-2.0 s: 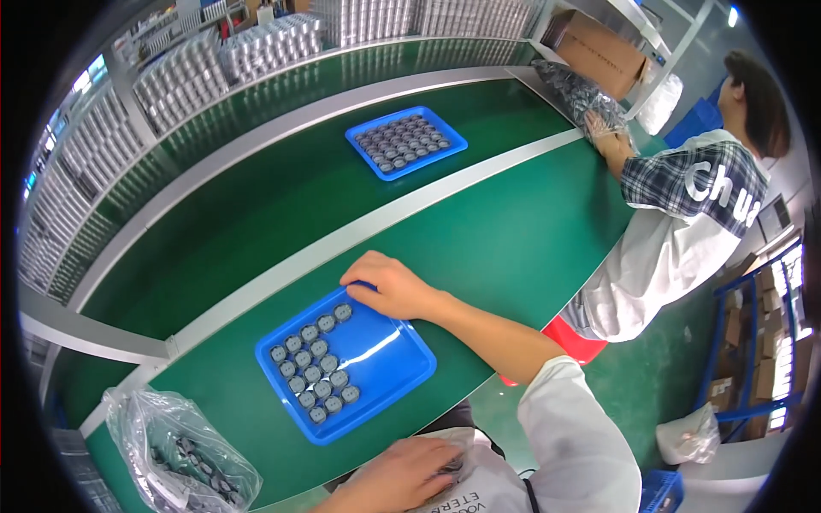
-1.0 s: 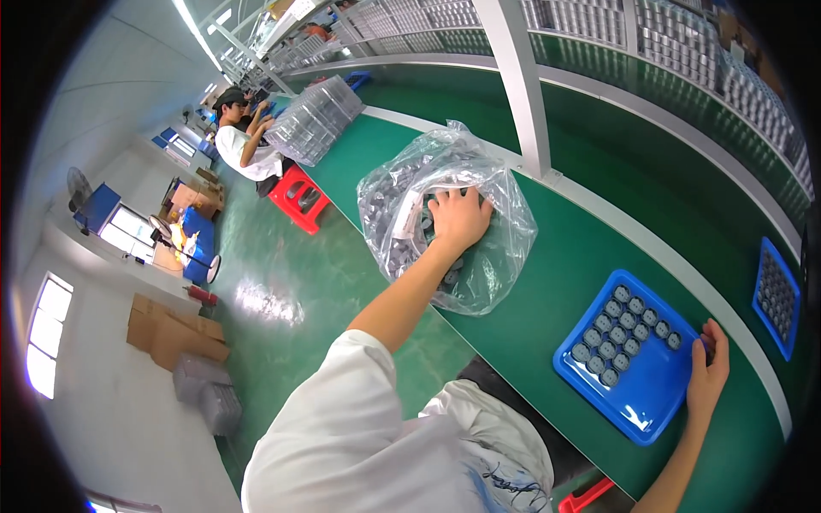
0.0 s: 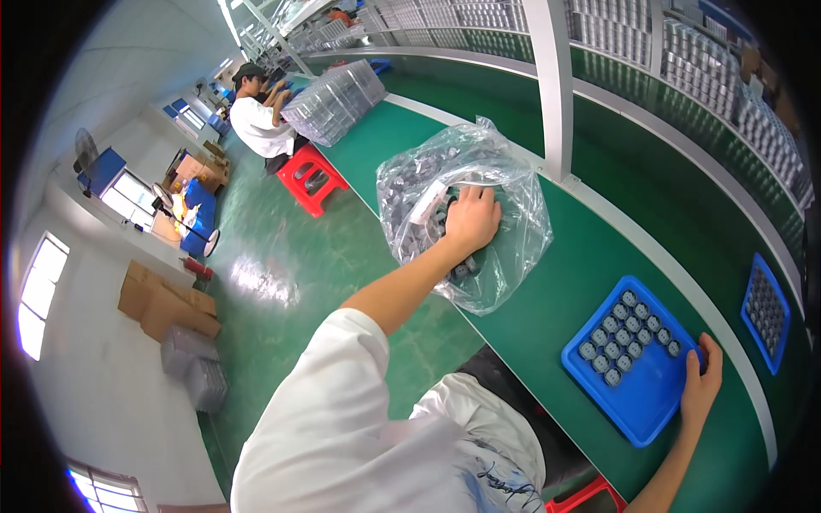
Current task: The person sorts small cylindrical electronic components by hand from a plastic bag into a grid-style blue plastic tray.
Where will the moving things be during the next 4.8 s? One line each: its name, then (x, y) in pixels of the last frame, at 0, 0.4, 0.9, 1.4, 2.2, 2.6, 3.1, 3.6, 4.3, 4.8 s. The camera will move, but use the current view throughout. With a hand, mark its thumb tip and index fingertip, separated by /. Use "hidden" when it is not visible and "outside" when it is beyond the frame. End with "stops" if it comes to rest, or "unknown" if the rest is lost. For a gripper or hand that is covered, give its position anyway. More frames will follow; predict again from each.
handful of gray cylindrical components: hidden (469, 170) (671, 279) (694, 332) (713, 408) (705, 391) (707, 401) (711, 397) (718, 391) (710, 378)
gray cylindrical component: hidden hidden hidden hidden hidden (678, 298) (631, 274) (592, 257) (596, 255) (644, 296)
left hand: (497, 206)/(490, 195) (483, 172)/(480, 179) (686, 294)/(685, 282) (716, 418)/(723, 391) (702, 436)/(715, 407) (680, 310)/(685, 287) (590, 261)/(603, 256) (591, 264)/(602, 253) (584, 263)/(590, 257) (630, 302)/(638, 295)
right hand: (696, 355)/(705, 336) (693, 351)/(703, 332) (737, 373)/(728, 345) (730, 387)/(722, 355) (718, 376)/(719, 359) (724, 367)/(723, 348) (717, 377)/(719, 365) (715, 378)/(719, 377) (710, 378)/(718, 372) (701, 370)/(708, 365)

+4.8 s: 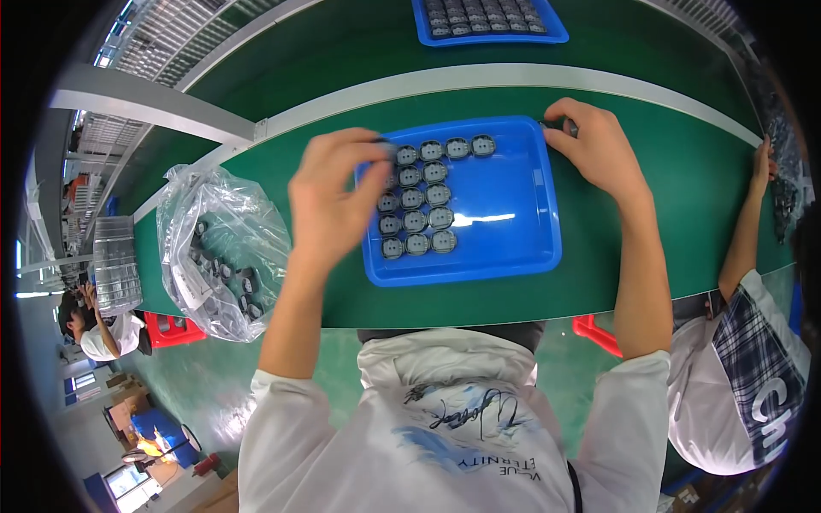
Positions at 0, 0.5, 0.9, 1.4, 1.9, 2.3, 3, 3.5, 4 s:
handful of gray cylindrical components: (570, 127) (573, 125) (577, 127) (560, 120) (568, 124) (589, 115) (521, 166) (514, 190) (500, 183)
gray cylindrical component: (384, 149) (510, 140) (508, 142) (515, 140) (509, 143) stops
gray cylindrical component: hidden (547, 124) (551, 128) (535, 139) (548, 142) (553, 120) (490, 178) (482, 174) (478, 169)
left hand: (380, 167)/(379, 154) (504, 147)/(507, 140) (498, 150)/(500, 142) (499, 148)/(499, 142) (496, 146)/(495, 141) (470, 125)/(463, 115) (352, 116)/(348, 121) stops
right hand: (549, 130)/(555, 118) (552, 133)/(554, 113) (556, 135)/(558, 115) (544, 132)/(557, 129) (555, 135)/(562, 131) (559, 116)/(563, 113) (493, 171)/(501, 162) (489, 184)/(484, 174) (482, 181)/(479, 174)

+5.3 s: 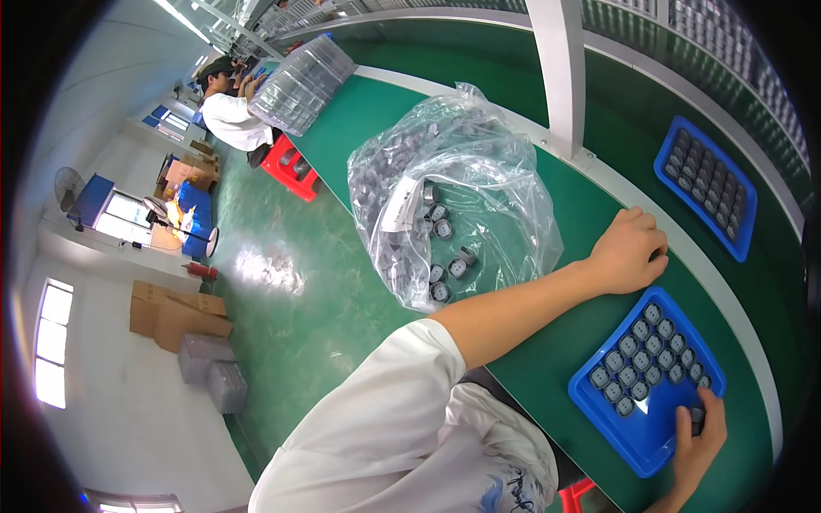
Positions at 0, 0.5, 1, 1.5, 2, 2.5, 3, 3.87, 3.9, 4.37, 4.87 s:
handful of gray cylindrical components: (695, 419) (677, 426) (680, 427) (684, 423) (683, 422) (688, 418) (687, 419) (687, 415) (689, 414) hidden hidden
gray cylindrical component: hidden (669, 409) (676, 400) (672, 393) (684, 392) stops
right hand: (688, 411)/(698, 399) (663, 423)/(679, 398) (677, 413)/(686, 392) (679, 410)/(687, 399) (684, 408)/(688, 400) (688, 407)/(693, 396) (685, 409)/(692, 397) (684, 407)/(690, 394) (688, 405)/(694, 392) (685, 400)/(694, 382) (687, 401)/(693, 382)

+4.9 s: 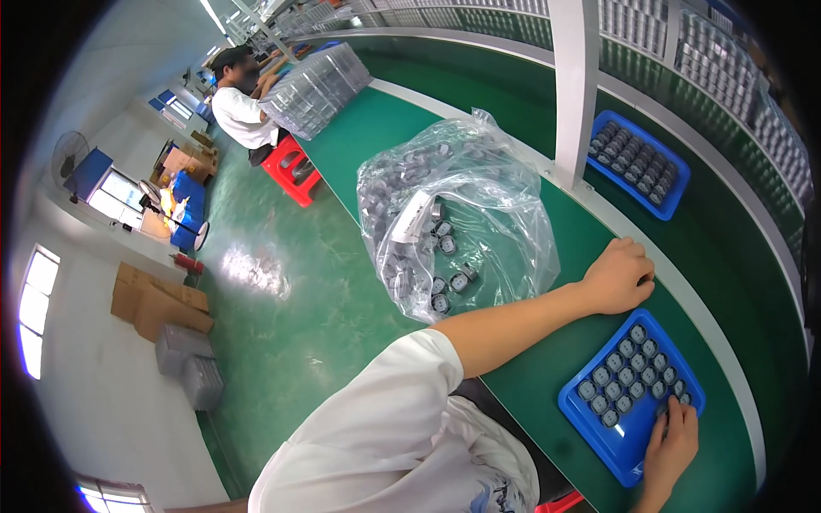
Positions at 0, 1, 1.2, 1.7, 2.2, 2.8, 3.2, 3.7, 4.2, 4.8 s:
handful of gray cylindrical components: hidden (652, 434) (654, 432) (657, 428) (661, 424) hidden hidden hidden hidden (671, 470)
gray cylindrical component: (663, 409) (658, 404) (657, 403) (658, 401) (663, 397) stops
left hand: (647, 287)/(643, 284) (648, 291)/(643, 287) (636, 268)/(632, 260) (635, 269)/(633, 260) (635, 269)/(633, 258) (635, 270)/(632, 259) (636, 269)/(633, 262) stops
right hand: (669, 419)/(675, 401) (652, 433)/(658, 425) (649, 415)/(655, 407) (652, 418)/(658, 409) (658, 413)/(664, 407) (656, 413)/(660, 405) (659, 412)/(662, 407) (651, 405)/(655, 402) (685, 426)/(693, 427) (661, 459)/(676, 443)

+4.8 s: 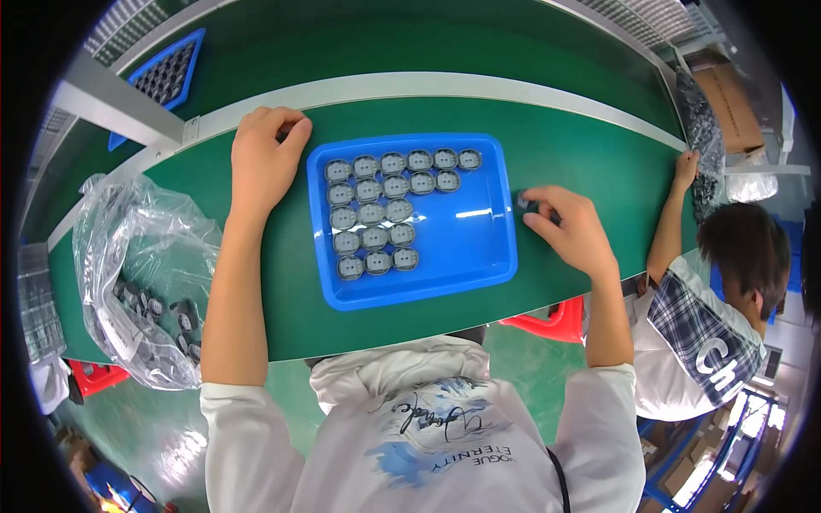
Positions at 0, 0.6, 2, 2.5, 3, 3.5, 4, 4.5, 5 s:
handful of gray cylindrical components: (553, 217) (570, 202) (563, 185) hidden hidden hidden hidden hidden hidden
gray cylindrical component: (523, 201) (536, 182) (474, 185) stops
gray cylindrical component: hidden hidden (554, 155) (550, 163) (546, 170) (451, 225) (425, 216) stops
left hand: (304, 124)/(301, 123) (308, 119)/(301, 114) (308, 116)/(303, 115) (332, 122)/(327, 123) (330, 124)/(325, 126) (310, 119)/(304, 117) (308, 128)/(301, 122) (309, 122)/(304, 119) (324, 133)/(317, 133)
right hand: (532, 218)/(529, 194) (544, 199)/(541, 190) (560, 162)/(544, 135) (557, 186)/(554, 170) (560, 183)/(557, 175) (470, 237)/(464, 230) (448, 228)/(443, 223) (481, 200)/(469, 186) (545, 189)/(540, 170)

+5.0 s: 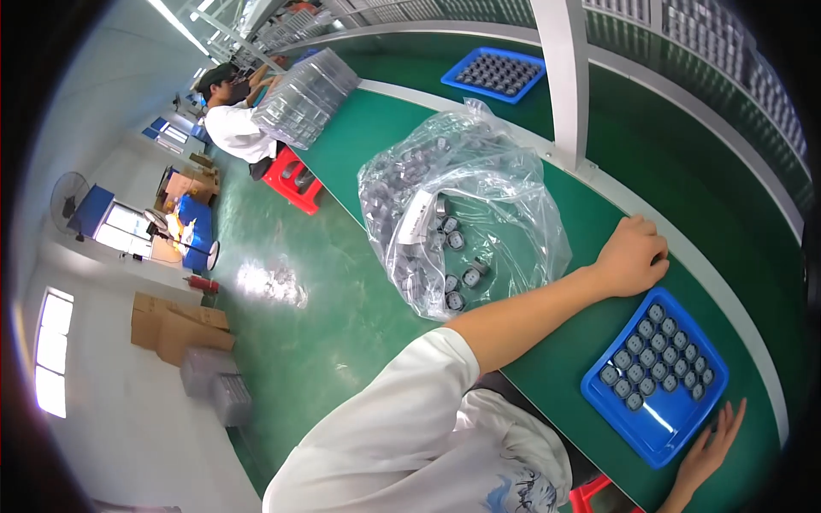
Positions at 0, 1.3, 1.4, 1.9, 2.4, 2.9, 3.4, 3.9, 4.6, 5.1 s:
gray cylindrical component: hidden (722, 407) (724, 411) (722, 432) (722, 432) (724, 431) (669, 404) (673, 388) (678, 391) (681, 394)
handful of gray cylindrical components: hidden hidden hidden hidden (497, 198) (508, 228) (574, 294) (568, 297) (628, 371) (585, 283)
gray cylindrical component: hidden hidden hidden hidden hidden hidden hidden (587, 296) (667, 376) (711, 445)
left hand: (664, 263)/(659, 258) (504, 182)/(492, 152) (495, 167)/(483, 138) (494, 204)/(499, 183) (507, 201)/(503, 181) (518, 234)/(519, 215) (582, 306)/(597, 285) (579, 306)/(594, 280) (635, 379)/(661, 347) (582, 293)/(595, 273)
right hand: (718, 427)/(728, 411) (718, 422)/(720, 424) (719, 424)/(721, 425) (717, 431)/(722, 433) (720, 429)/(724, 429) (717, 442)/(723, 438) (675, 421)/(682, 415) (674, 400)/(680, 396) (669, 391)/(681, 362) (713, 434)/(718, 422)

